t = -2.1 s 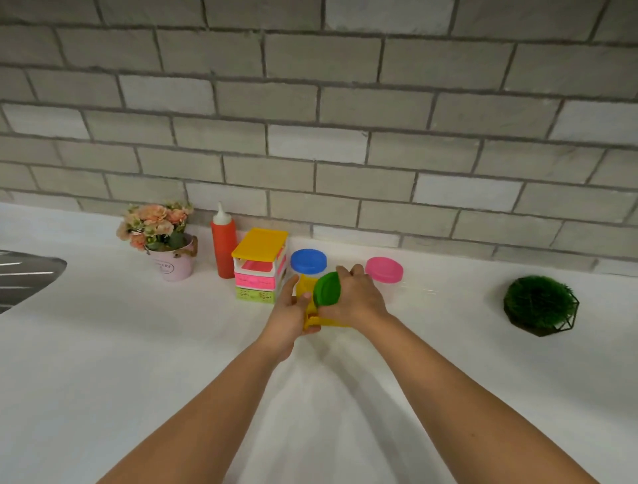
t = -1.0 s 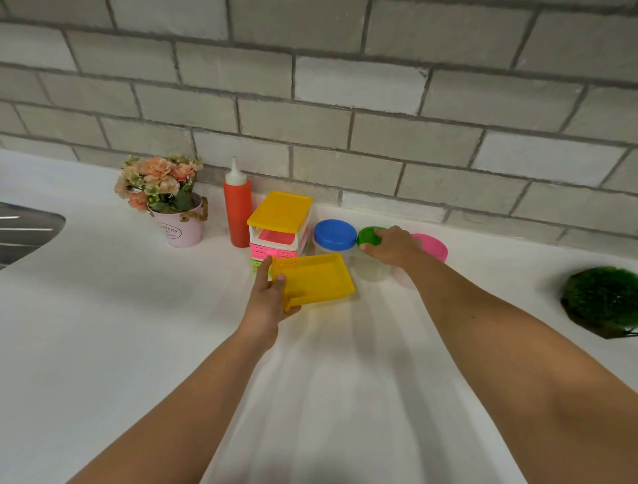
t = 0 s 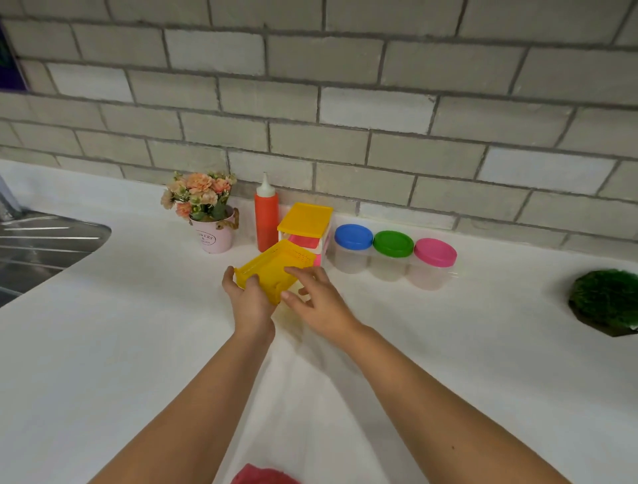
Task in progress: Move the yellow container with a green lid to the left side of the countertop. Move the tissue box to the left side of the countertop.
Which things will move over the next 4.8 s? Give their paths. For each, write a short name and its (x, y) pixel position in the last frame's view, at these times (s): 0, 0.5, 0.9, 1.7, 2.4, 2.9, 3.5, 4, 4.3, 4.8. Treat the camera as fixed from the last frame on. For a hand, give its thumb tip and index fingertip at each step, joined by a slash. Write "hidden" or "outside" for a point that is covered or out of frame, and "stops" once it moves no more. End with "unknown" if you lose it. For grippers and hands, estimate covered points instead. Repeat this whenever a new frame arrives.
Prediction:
yellow plastic drawer tray: (274, 270) (287, 255) (297, 249) (300, 241) (313, 231) stops
left hand: (253, 277)/(231, 264) (276, 257)/(266, 247) (277, 245)/(273, 223) (277, 235)/(284, 221) (395, 270)/(395, 252) outside outside outside outside outside
right hand: (282, 293)/(283, 267) (293, 270)/(295, 259) (307, 250)/(314, 221) (308, 238)/(311, 220) (449, 288)/(452, 278) outside outside outside outside outside

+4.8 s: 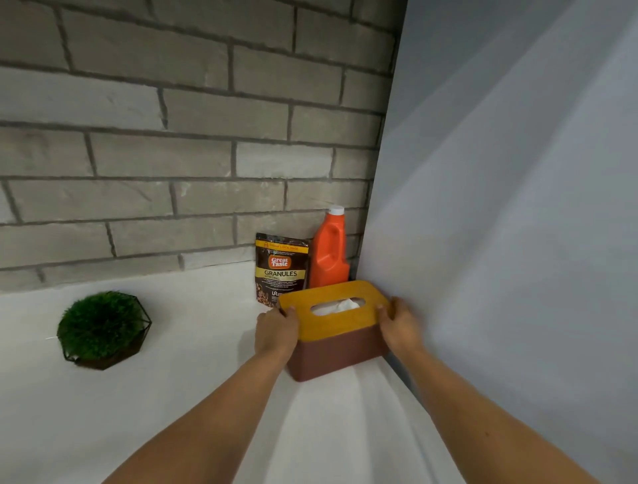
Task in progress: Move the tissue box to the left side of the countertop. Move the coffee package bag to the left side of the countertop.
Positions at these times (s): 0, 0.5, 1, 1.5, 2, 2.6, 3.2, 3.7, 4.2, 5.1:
brown tissue box with yellow lid: (335, 328) (326, 335) (213, 367) outside outside outside outside outside stops
left hand: (288, 302)/(285, 314) (268, 308)/(271, 321) (112, 354)/(125, 365) outside outside outside outside outside (171, 294)/(170, 271) (218, 292)/(213, 272)
right hand: (381, 306)/(393, 300) (373, 308)/(384, 308) (264, 319)/(273, 325) outside/(32, 364) outside outside/(13, 311) outside/(21, 306) (103, 299)/(128, 280) (261, 270)/(267, 249) (275, 242)/(273, 243)

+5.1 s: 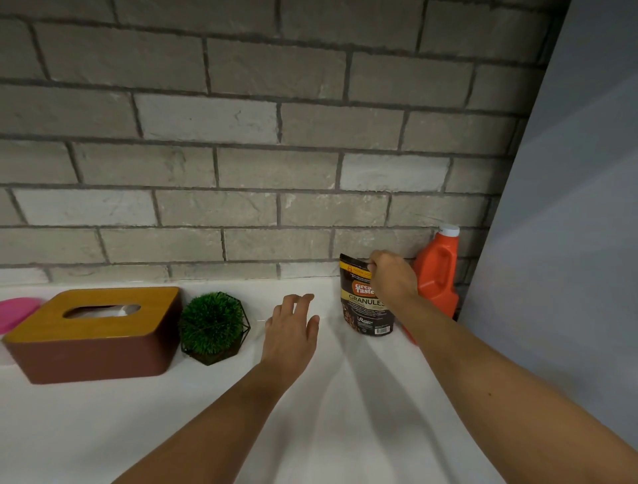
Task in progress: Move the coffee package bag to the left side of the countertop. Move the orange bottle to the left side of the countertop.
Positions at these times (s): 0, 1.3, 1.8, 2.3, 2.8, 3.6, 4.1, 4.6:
coffee granules bag: (366, 296) (284, 302) stops
orange bottle with handle and white cap: (436, 282) (436, 282) (431, 288) (427, 289) (373, 285) (333, 287) (335, 285) (332, 292)
left hand: (314, 310)/(309, 287) (288, 310)/(287, 297) (345, 305)/(343, 288) (347, 315)/(345, 297) (379, 334)/(354, 301) (345, 334)/(317, 302) (344, 336)/(317, 302) (314, 340)/(315, 320)
right hand: (375, 261)/(372, 262) (325, 243)/(325, 244) (439, 260)/(464, 244) (439, 254)/(438, 251) (397, 245)/(383, 257) (350, 249)/(340, 263) (353, 250)/(341, 258) (335, 256)/(334, 259)

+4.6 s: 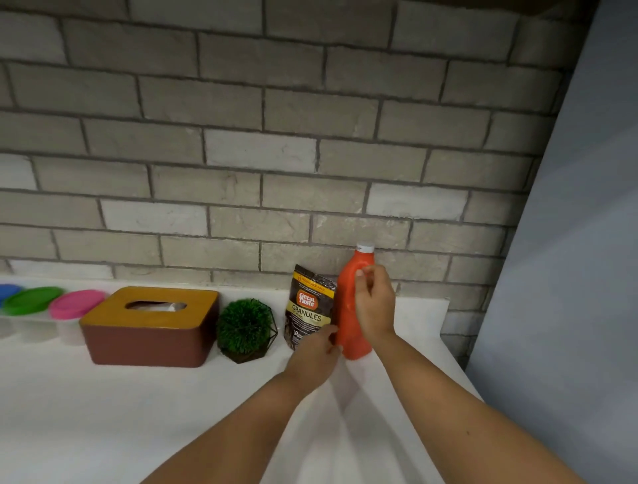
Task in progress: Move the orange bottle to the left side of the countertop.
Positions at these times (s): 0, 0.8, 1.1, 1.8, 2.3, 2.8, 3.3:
orange bottle with handle and white cap: (356, 302) (278, 348) (278, 348) hidden hidden hidden hidden
left hand: (336, 346)/(338, 329) outside outside outside unknown
right hand: (360, 271)/(359, 274) outside/(25, 393) outside outside unknown

